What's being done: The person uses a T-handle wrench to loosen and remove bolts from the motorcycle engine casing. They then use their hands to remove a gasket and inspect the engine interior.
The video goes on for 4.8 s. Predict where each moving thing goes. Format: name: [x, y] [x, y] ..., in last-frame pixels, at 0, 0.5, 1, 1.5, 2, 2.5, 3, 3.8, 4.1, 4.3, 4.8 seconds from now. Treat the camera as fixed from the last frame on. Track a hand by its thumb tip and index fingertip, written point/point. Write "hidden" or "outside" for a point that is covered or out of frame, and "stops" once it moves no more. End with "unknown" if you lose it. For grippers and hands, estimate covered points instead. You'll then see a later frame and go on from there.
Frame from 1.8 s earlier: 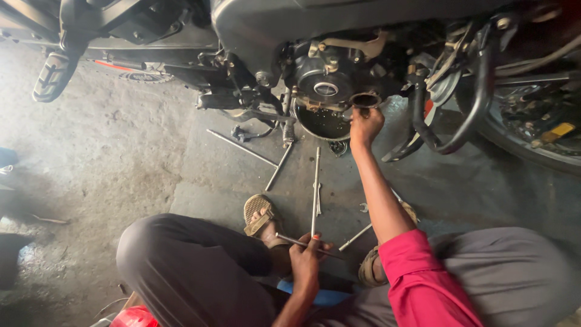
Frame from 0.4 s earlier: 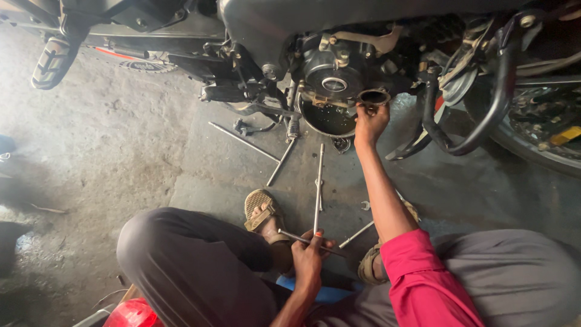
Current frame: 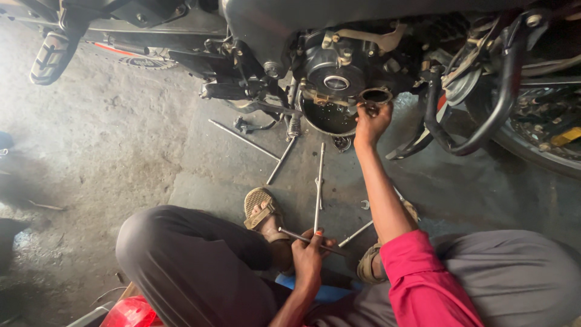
silver T-handle socket wrench: [319, 194] [322, 186] [316, 187] [321, 181] [335, 169] [337, 160] [338, 159] [334, 154] [328, 155] stops
left hand: [319, 232]/[323, 229] [319, 230]/[320, 227] [316, 230]/[317, 226] [318, 228]/[316, 222] [331, 215]/[335, 213] [336, 210]/[338, 209] [339, 200]/[336, 195] [336, 197]/[329, 185] [324, 193]/[321, 182] [319, 190]/[320, 180] [324, 188]/[324, 180]
right hand: [359, 100]/[372, 95] [338, 117]/[345, 97] [361, 102]/[355, 94] [361, 99]/[351, 94] [354, 104]/[351, 94] [348, 105]/[349, 98] [345, 100]/[347, 97] stops

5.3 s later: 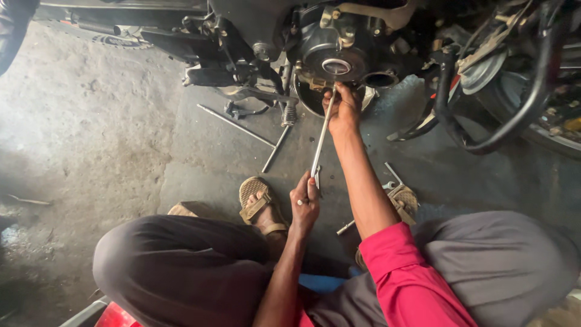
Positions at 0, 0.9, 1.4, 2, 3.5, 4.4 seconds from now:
silver T-handle socket wrench: [321, 142] [315, 135] [292, 134] [284, 138] [287, 142] [315, 131]
left hand: [312, 174]/[314, 165] [307, 175]/[309, 168] [284, 174]/[287, 162] [278, 177]/[280, 167] [280, 180]/[284, 171] [312, 170]/[314, 162]
right hand: [338, 73]/[339, 75] [337, 74]/[337, 69] [416, 99]/[426, 99] [399, 73]/[402, 62] [393, 63]/[404, 53] [414, 67]/[442, 50]

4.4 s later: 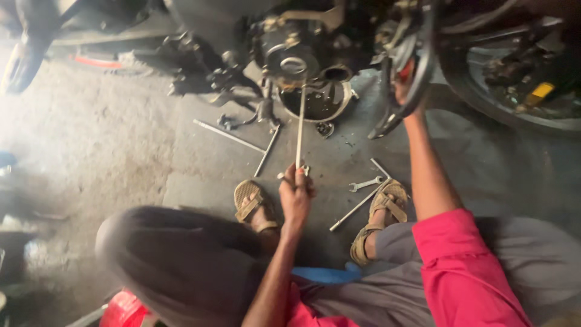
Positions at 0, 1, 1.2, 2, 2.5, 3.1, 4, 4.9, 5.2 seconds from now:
silver T-handle socket wrench: [300, 134] [352, 166] [357, 165] [404, 188] [382, 156] [363, 140] [339, 134] [340, 132] [336, 129]
left hand: [300, 170]/[303, 163] [375, 193]/[369, 185] [346, 162]/[345, 161] [309, 86]/[321, 71] [329, 71]/[332, 62] [345, 86]/[346, 77] [340, 76]/[339, 68] stops
right hand: [384, 66]/[407, 48] [367, 177]/[358, 168] [374, 178]/[366, 168] [438, 232]/[422, 215] [387, 223]/[388, 200] [365, 206]/[373, 182] [336, 196]/[344, 174] [336, 191]/[346, 170] [331, 184]/[343, 162]

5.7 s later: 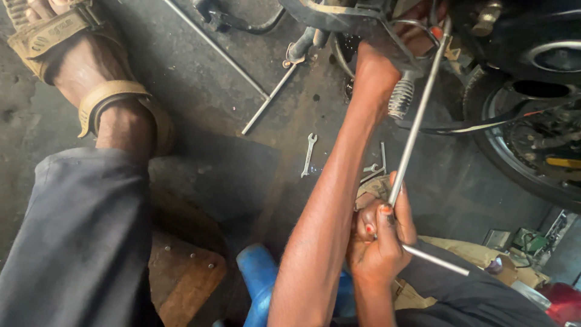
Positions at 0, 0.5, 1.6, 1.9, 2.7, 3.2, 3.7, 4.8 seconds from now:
silver T-handle socket wrench: [416, 127] [411, 131] [385, 126] [392, 123] [414, 125] [412, 127] [421, 126] [497, 157]
left hand: [431, 46]/[422, 21] [433, 39]/[426, 7] [432, 27]/outside [432, 26]/[427, 1] [435, 24]/outside [434, 33]/[430, 10] [446, 28]/[439, 5] [497, 53]/[496, 46]
right hand: [380, 206]/[392, 176] [375, 207]/[388, 174] [347, 195]/[360, 169] [353, 193]/[367, 167] [382, 201]/[390, 170] [376, 203]/[390, 173] [378, 202]/[404, 172] [461, 249]/[472, 207]

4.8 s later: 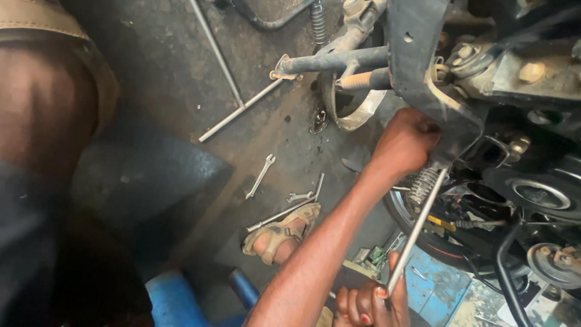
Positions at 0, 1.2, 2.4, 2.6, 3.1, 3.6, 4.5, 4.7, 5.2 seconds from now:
silver T-handle socket wrench: [421, 221] [404, 222] [387, 196] [378, 191] [375, 175] [315, 138] [301, 125] [296, 120] [305, 129]
left hand: [436, 135]/[435, 128] [430, 130]/[429, 119] outside outside [343, 269]/[344, 246] [273, 213]/[269, 196] [255, 261]/[227, 233] [229, 194]/[237, 189] [252, 215]/[247, 193]
right hand: [382, 294]/[394, 257] [367, 283]/[376, 245] [346, 256]/[372, 229] [337, 251]/[371, 224] [312, 235]/[367, 180] [285, 186]/[273, 165] [272, 157]/[259, 161] [270, 157]/[256, 156] [273, 155]/[260, 159]

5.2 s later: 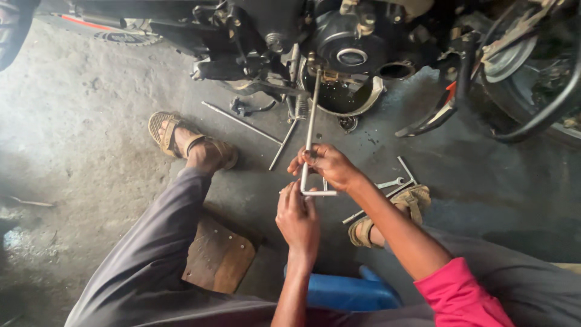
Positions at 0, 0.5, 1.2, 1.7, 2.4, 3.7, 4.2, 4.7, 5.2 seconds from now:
left hand: [308, 194]/[298, 182] [298, 197]/[289, 192] [300, 195]/[307, 193] [303, 192]/[316, 196] [300, 210]/[293, 206] [307, 209]/[304, 197] [288, 204]/[286, 196] [301, 200]/[292, 189] [292, 208]/[283, 200]
right hand: [304, 154]/[302, 162] [302, 149]/[300, 161] [305, 142]/[306, 157] [303, 139]/[304, 154] [302, 138]/[302, 153] [298, 149]/[288, 143] [299, 144]/[298, 143] stops

